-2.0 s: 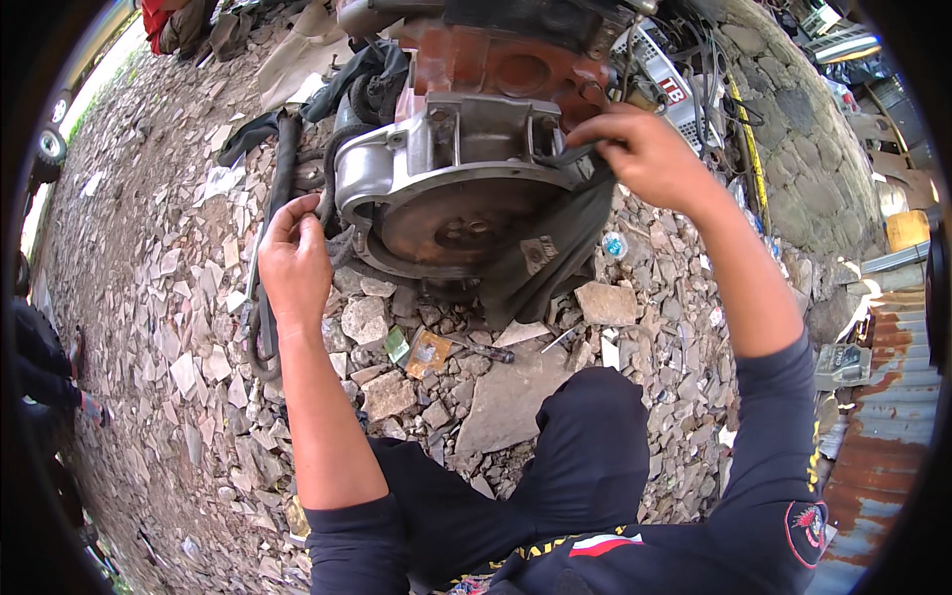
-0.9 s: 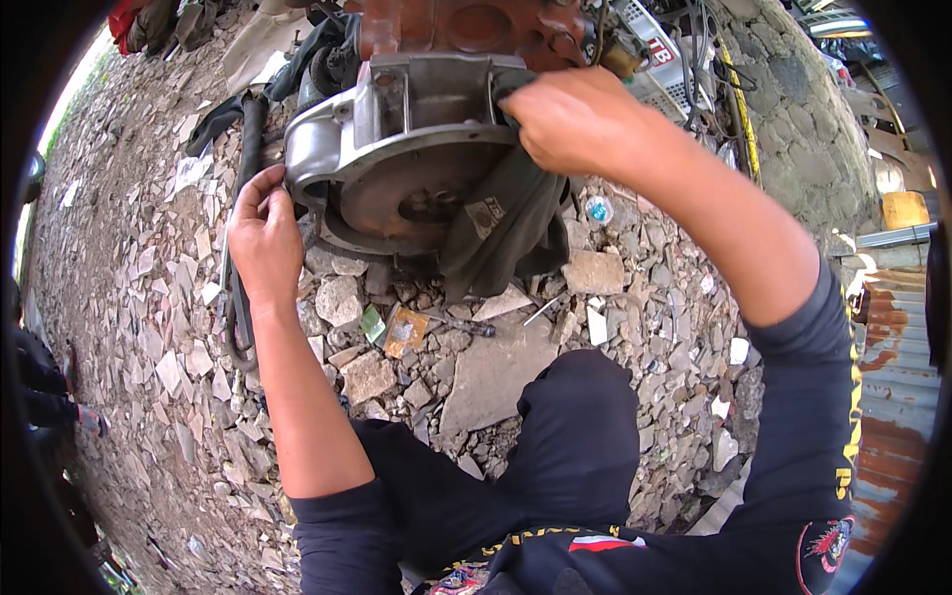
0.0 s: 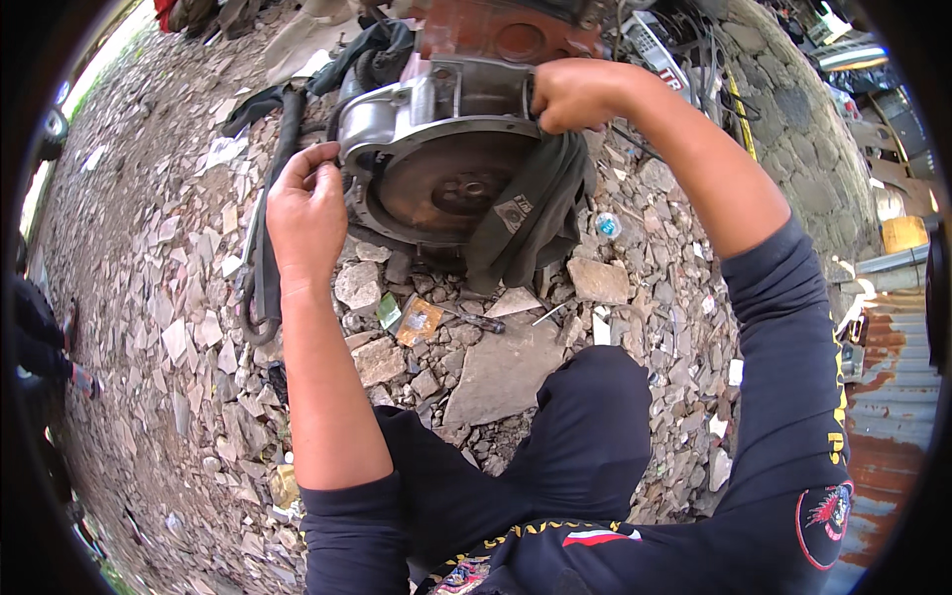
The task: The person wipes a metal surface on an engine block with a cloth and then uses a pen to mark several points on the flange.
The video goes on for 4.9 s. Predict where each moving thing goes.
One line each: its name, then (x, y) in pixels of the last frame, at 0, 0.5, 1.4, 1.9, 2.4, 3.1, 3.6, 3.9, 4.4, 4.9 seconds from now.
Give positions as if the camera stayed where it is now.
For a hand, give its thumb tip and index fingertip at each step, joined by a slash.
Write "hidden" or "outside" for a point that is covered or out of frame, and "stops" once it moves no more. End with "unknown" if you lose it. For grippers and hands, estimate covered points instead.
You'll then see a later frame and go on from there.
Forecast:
dark green cloth: (528, 208) (535, 176) (632, 206) (645, 230) (610, 241) stops
thin pen-like metal brush: (550, 312) (550, 312) (550, 312) (550, 312) (585, 277) (677, 176) (565, 74) (572, 52) (570, 60) (587, 71)
left hand: (328, 162)/(334, 148) (305, 172)/(312, 159) (317, 158)/(322, 143) (321, 155)/(314, 138) (317, 161)/(317, 144) (321, 162)/(323, 149) (338, 166)/(327, 142) (343, 166)/(336, 146) stops
right hand: (553, 126)/(542, 116) (633, 83)/(617, 79) (739, 125)/(726, 128) (697, 145)/(690, 149) (554, 319)/(547, 311) (681, 182)/(675, 174) (548, 96)/(551, 83) (559, 78)/(551, 67) (560, 85)/(549, 76) (567, 92)/(558, 84)

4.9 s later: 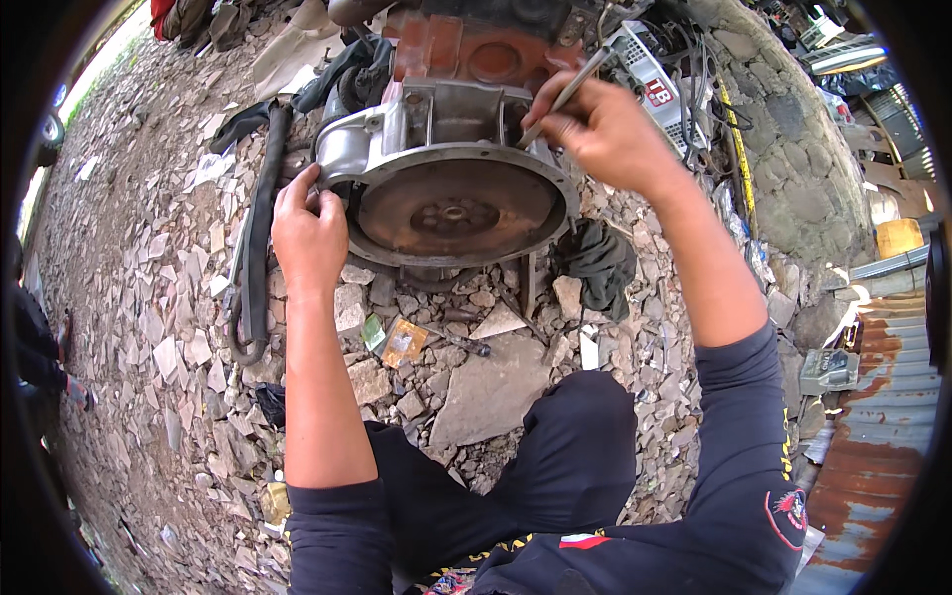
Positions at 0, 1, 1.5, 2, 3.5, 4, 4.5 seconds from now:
thin pen-like metal brush: (565, 95) (634, 150) (599, 174) (627, 172) (620, 144) (604, 143) (601, 99)
right hand: (549, 113)/(539, 104) (573, 131)/(571, 120) (545, 154)/(544, 141) (563, 147)/(563, 135) (551, 126)/(550, 115) (541, 125)/(542, 115) (575, 51)/(571, 49)

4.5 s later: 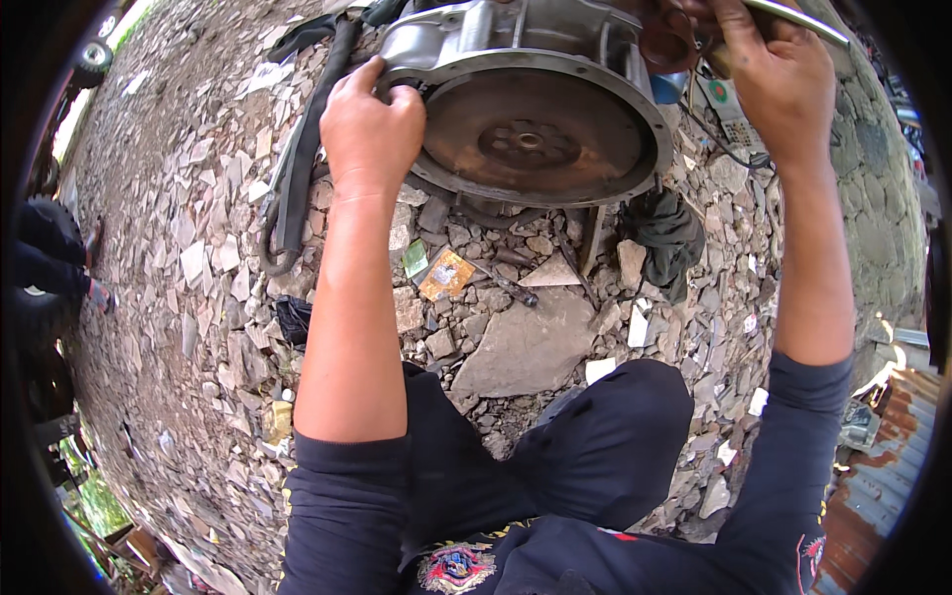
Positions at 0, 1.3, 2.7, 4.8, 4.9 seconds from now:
thin pen-like metal brush: (773, 12) (690, 139) (715, 41) (685, 56) (683, 70)
left hand: (395, 86)/(377, 66) (396, 82)/(384, 60) (396, 80)/(386, 61) (384, 49)/(374, 45) (386, 46)/(375, 41)
right hand: outside (665, 115)/(653, 83) (678, 33)/(670, 30) (652, 50)/(653, 55) (646, 59)/(648, 59)

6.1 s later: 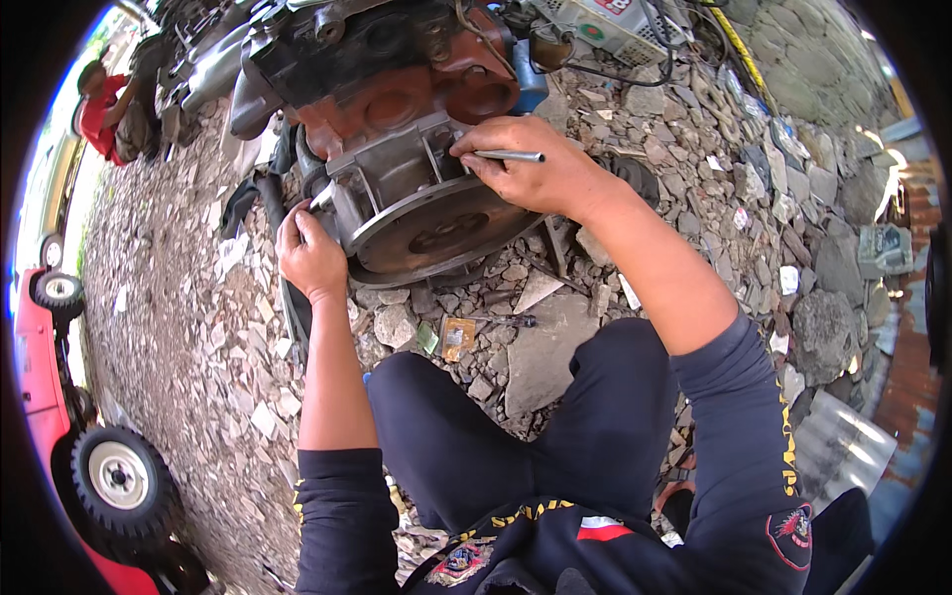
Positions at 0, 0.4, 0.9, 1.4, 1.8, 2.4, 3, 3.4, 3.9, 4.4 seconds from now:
thin pen-like metal brush: (498, 155) (488, 114) (508, 123) (461, 105) (463, 111) (483, 117) (502, 137) (499, 103) (489, 113) (464, 105)
right hand: (464, 161)/(458, 151) (459, 140)/(452, 141) (462, 138)/(466, 141) (436, 134)/(453, 136) (435, 141)/(455, 145) (447, 143)/(453, 141) (457, 145)/(460, 140) (456, 132)/(464, 137) (450, 146)/(457, 143) (447, 141)/(451, 135)

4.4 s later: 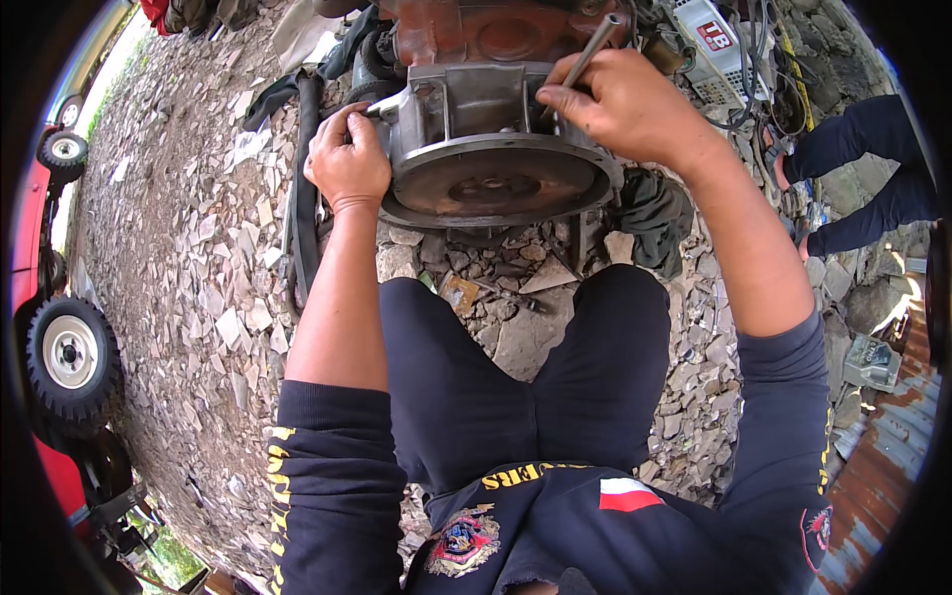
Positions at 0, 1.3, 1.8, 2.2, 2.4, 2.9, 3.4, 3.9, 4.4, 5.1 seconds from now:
thin pen-like metal brush: (580, 67) (612, 92) (613, 94) (611, 95) (615, 95) (625, 94) (635, 87) (630, 82) (599, 76) (549, 38)
right hand: (551, 94)/(552, 91) (572, 92)/(559, 111) (580, 86)/(565, 107) (582, 85)/(566, 107) (584, 85)/(570, 106) (591, 87)/(574, 106) (604, 82)/(584, 97) (588, 79)/(575, 96) (562, 83)/(564, 92) (514, 79)/(522, 80)

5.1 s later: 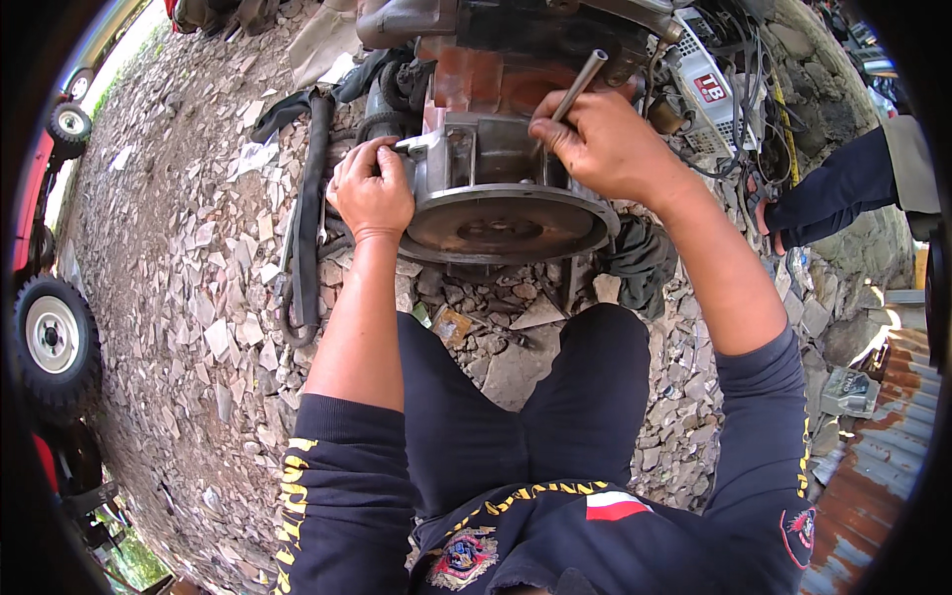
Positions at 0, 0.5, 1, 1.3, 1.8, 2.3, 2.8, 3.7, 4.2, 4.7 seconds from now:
thin pen-like metal brush: (570, 98) (572, 115) (576, 124) (588, 124) (599, 126) (585, 115) (582, 128) (597, 128) (607, 127) (587, 114)

